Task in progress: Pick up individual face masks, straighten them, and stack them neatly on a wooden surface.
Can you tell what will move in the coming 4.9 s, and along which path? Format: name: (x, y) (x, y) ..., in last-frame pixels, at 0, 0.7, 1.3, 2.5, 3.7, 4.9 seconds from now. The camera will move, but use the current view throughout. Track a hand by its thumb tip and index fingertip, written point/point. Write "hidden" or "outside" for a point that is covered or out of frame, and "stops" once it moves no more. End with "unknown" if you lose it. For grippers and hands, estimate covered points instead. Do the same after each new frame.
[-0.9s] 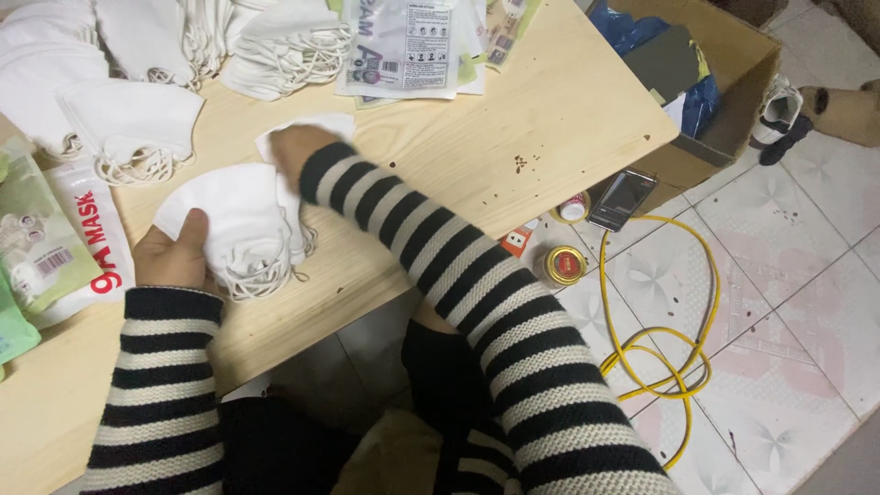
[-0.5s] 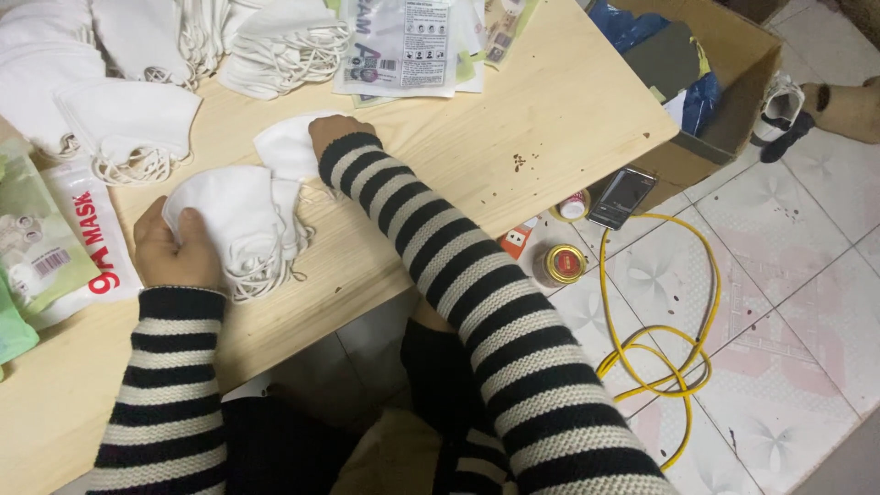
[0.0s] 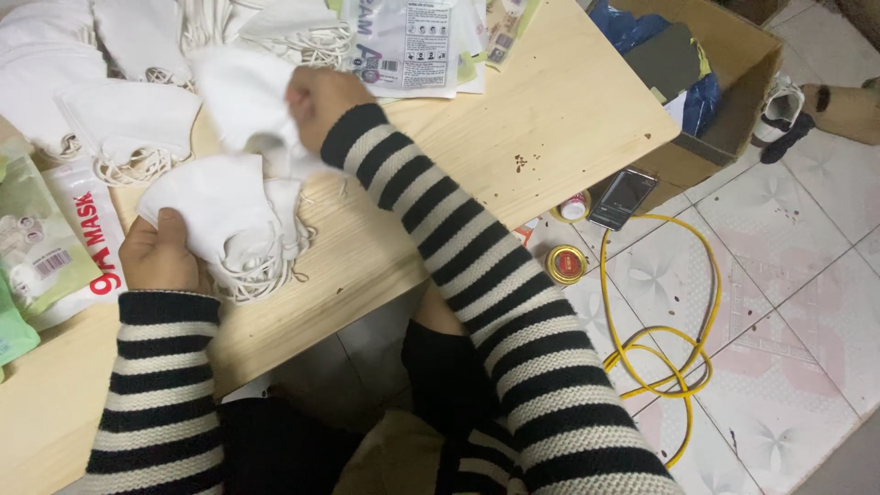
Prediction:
stack of white face masks: (206, 209) (211, 214) (211, 214) (116, 203) (198, 210) (232, 219)
loose pile of white face masks: (271, 245) (271, 245) (271, 245) (251, 239) (312, 165) hidden
white face mask: (247, 96) (215, 200) (213, 200) hidden hidden hidden
white face mask: hidden (321, 132) (293, 143) (116, 195) (200, 203) hidden
left hand: (173, 209)/(178, 192) (175, 206)/(179, 192) (177, 209)/(179, 192) (78, 219)/(93, 207) (156, 205)/(153, 184) (159, 194)/(169, 191)
right hand: (308, 98)/(291, 109) (293, 201)/(271, 168) (332, 169)/(322, 153) (223, 179)/(229, 165) (312, 148)/(319, 115) (228, 162)/(231, 150)

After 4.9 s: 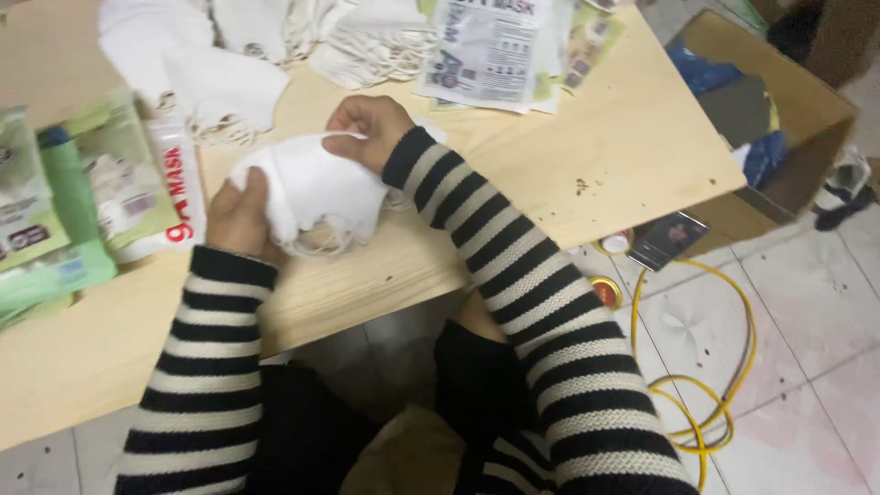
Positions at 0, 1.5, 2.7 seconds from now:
stack of white face masks: (308, 195) (279, 204) (300, 197)
white face mask: hidden (329, 152) (304, 189)
left hand: (253, 161)/(257, 159) (256, 171)/(247, 144) (267, 175)/(271, 165)
right hand: (321, 142)/(326, 132) (341, 111)/(349, 113) (400, 112)/(409, 103)

